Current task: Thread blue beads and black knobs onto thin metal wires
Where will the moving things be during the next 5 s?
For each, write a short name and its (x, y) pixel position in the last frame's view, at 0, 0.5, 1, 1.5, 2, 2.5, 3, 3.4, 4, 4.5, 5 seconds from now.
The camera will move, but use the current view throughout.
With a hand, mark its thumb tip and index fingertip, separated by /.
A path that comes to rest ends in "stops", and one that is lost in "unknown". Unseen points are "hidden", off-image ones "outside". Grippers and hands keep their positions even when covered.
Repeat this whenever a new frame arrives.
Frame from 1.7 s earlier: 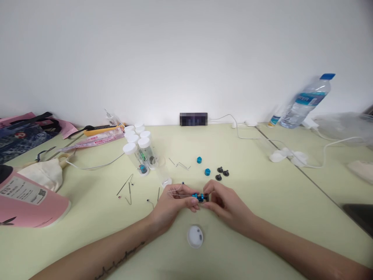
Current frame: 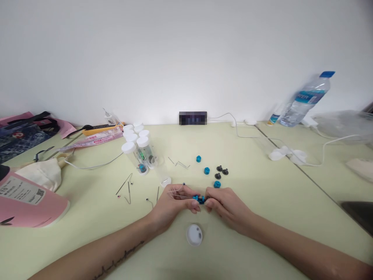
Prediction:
right hand: (204, 198)/(212, 209) (204, 195)/(207, 200) (204, 196)/(210, 204) (203, 200)/(209, 200) (205, 199)/(212, 205) (203, 199)/(209, 200) (202, 197)/(211, 204) (208, 192)/(210, 204) (208, 192)/(206, 200) (207, 191)/(208, 202) (205, 192)/(209, 203)

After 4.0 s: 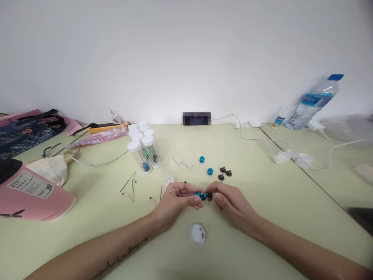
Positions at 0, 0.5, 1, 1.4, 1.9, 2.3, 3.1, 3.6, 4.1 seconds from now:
left hand: (202, 200)/(201, 194) (202, 199)/(200, 194) (202, 201)/(201, 196) (202, 199)/(201, 195) (202, 200)/(202, 195) (201, 199)/(200, 194) (199, 195)/(198, 190) stops
right hand: (212, 192)/(210, 200) (210, 191)/(211, 202) (209, 192)/(213, 204) (224, 189)/(212, 199) (207, 196)/(210, 201) (206, 195)/(213, 206) (206, 185)/(214, 202) (208, 187)/(214, 203) (204, 192)/(206, 193)

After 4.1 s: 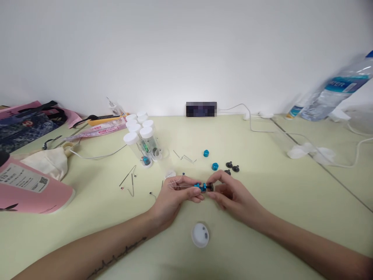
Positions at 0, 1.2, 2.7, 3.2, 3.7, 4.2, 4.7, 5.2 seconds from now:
right hand: (208, 190)/(210, 191) (209, 191)/(213, 191) (215, 185)/(221, 205) (210, 189)/(218, 196) (210, 189)/(223, 202) (211, 188)/(221, 204) (208, 192)/(217, 194) (210, 194)/(215, 194)

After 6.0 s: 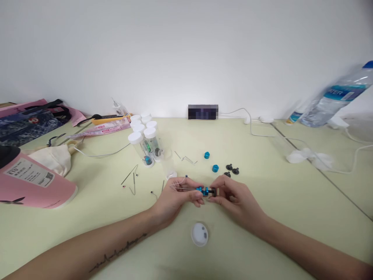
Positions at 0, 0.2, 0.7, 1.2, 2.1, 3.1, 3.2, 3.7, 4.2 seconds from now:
right hand: (210, 195)/(215, 195) (210, 192)/(219, 203) (211, 193)/(223, 205) (210, 195)/(218, 201) (213, 187)/(216, 204) (211, 191)/(215, 198) (211, 193)/(213, 192) (211, 191)/(217, 201) (210, 193)/(218, 202)

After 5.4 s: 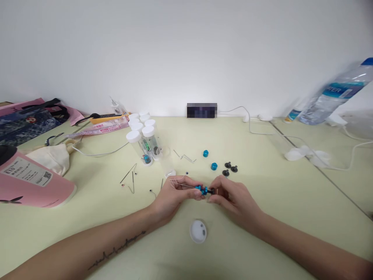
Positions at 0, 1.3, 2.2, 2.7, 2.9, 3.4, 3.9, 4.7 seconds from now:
right hand: (207, 193)/(215, 197) (225, 193)/(213, 205) (224, 179)/(212, 199) (232, 181)/(209, 193) (224, 182)/(209, 183) (208, 190)/(211, 192) (210, 186)/(218, 201) (208, 188)/(210, 195)

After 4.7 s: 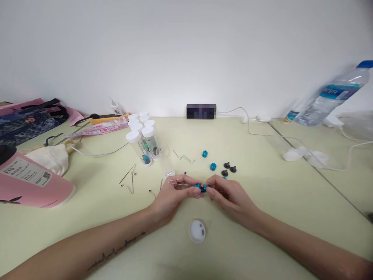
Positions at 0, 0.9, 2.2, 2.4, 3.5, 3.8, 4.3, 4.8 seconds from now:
right hand: (207, 188)/(209, 195) (208, 187)/(208, 195) (210, 184)/(208, 186) (211, 184)/(210, 195) (213, 182)/(205, 187) (213, 182)/(206, 192) (214, 181)/(205, 185) (214, 182)/(206, 189)

